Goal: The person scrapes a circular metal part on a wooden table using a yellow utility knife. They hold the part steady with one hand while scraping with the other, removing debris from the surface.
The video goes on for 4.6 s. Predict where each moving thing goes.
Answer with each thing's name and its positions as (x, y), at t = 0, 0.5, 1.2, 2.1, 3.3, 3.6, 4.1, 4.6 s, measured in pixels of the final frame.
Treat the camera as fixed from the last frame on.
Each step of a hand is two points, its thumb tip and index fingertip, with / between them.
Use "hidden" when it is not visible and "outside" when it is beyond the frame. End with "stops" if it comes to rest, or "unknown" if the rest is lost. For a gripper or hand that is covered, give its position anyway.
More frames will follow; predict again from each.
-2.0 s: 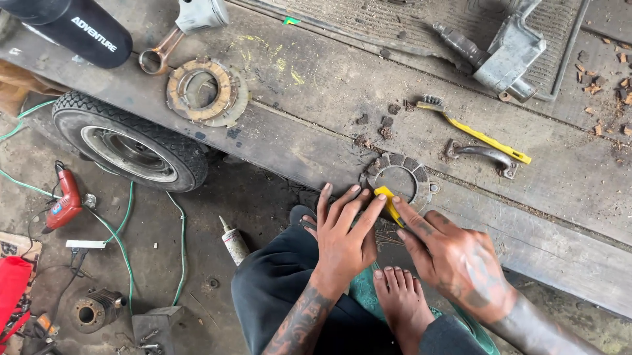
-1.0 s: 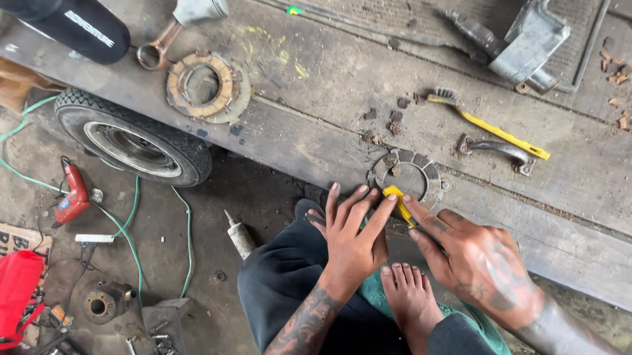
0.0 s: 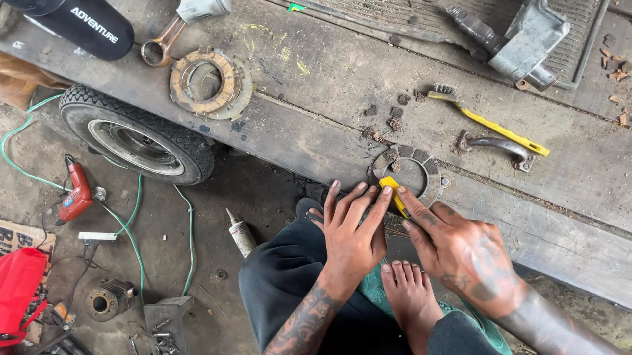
left hand: (378, 210)/(389, 190) (378, 212)/(390, 187) (381, 217)/(402, 187) (397, 208)/(407, 201) (395, 210)/(399, 189) stops
right hand: (406, 230)/(402, 188) (405, 221)/(401, 179) (415, 223)/(414, 178) (420, 226)/(415, 182) (408, 224)/(405, 182) (411, 226)/(408, 182) (408, 220)/(407, 176) (411, 219)/(409, 174)

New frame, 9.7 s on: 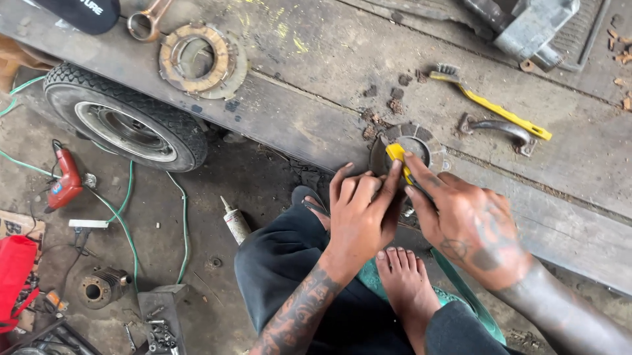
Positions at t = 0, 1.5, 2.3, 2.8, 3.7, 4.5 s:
yellow utility knife: (403, 164) (487, 172) (530, 164) (524, 169) (471, 181) (407, 183)
dark metal clutch plate ring: (406, 157) (401, 148) (434, 170) (417, 157) (408, 165) (408, 160)
left hand: (400, 191)/(400, 163) (396, 173)/(401, 161) (416, 200)/(429, 191) (414, 190)/(428, 185) (408, 197)/(403, 187) (399, 197)/(399, 173)
right hand: (411, 196)/(408, 154) (500, 203)/(490, 162) (541, 198)/(538, 152) (534, 205)/(533, 159) (481, 212)/(478, 168) (416, 215)/(413, 172)

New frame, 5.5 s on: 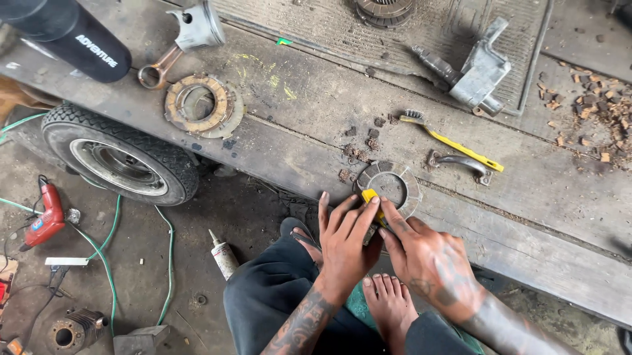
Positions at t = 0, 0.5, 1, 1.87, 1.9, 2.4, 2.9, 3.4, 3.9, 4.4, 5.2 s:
yellow utility knife: (377, 206) (383, 209) (383, 205) (382, 210) (382, 208) (379, 206) (382, 211) (380, 207) (381, 201) (385, 204) (410, 190)
dark metal clutch plate ring: (387, 190) (386, 191) (388, 190) (388, 190) (388, 190) (387, 190) (388, 189) (387, 190) (386, 188) (388, 187) (403, 191)
left hand: (375, 224)/(376, 200) (382, 221)/(380, 198) (385, 223)/(380, 199) (384, 221)/(379, 200) (383, 221)/(379, 200) (384, 223)/(376, 199) (385, 221)/(380, 203) (384, 221)/(379, 203) (383, 220)/(380, 204) (386, 220)/(381, 211) (405, 239)/(406, 225)
right hand: (383, 238)/(383, 199) (390, 239)/(390, 198) (390, 236)/(389, 196) (393, 236)/(387, 198) (392, 234)/(386, 197) (388, 233)/(384, 194) (395, 237)/(385, 201) (390, 236)/(385, 197) (391, 231)/(386, 192) (396, 232)/(391, 192) (426, 217)/(420, 179)

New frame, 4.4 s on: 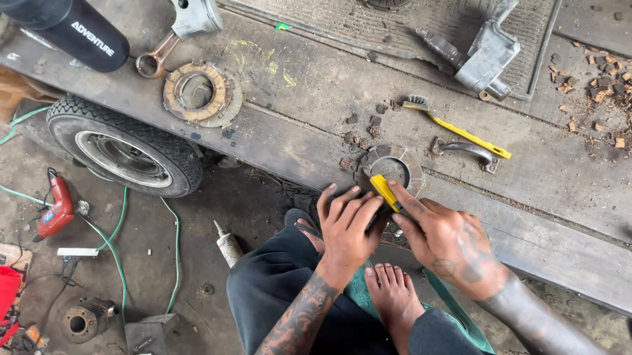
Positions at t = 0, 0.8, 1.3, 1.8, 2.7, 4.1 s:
yellow utility knife: (386, 193) (411, 178) (406, 206) (400, 196) stops
dark metal clutch plate ring: (389, 176) (405, 179) stops
left hand: (387, 209)/(381, 199) (406, 228)/(408, 213) (399, 227)/(398, 209) (404, 232)/(402, 199) stops
right hand: (397, 221)/(393, 180) (428, 206)/(422, 166) (416, 234)/(411, 196) (408, 223)/(405, 184) (409, 217)/(405, 179) (409, 224)/(405, 184)

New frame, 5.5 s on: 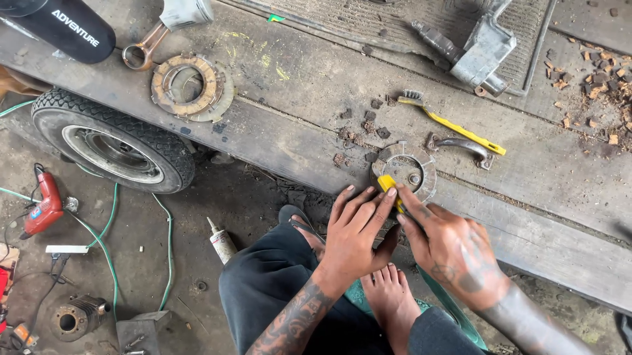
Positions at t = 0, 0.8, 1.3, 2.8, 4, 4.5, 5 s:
yellow utility knife: (393, 193) (399, 187) (399, 183) (407, 182) (398, 176) (404, 185) (397, 183)
left hand: (393, 224)/(393, 193) (394, 223)/(397, 194) (402, 223)/(402, 190) (411, 227)/(408, 188) (405, 221)/(399, 183) (407, 227)/(405, 190) (407, 228)/(399, 190)
right hand: (404, 222)/(401, 183) (407, 219)/(404, 179) (406, 214)/(403, 175) (418, 212)/(411, 173) (406, 205)/(402, 168) (413, 215)/(407, 174) (406, 213)/(401, 173)

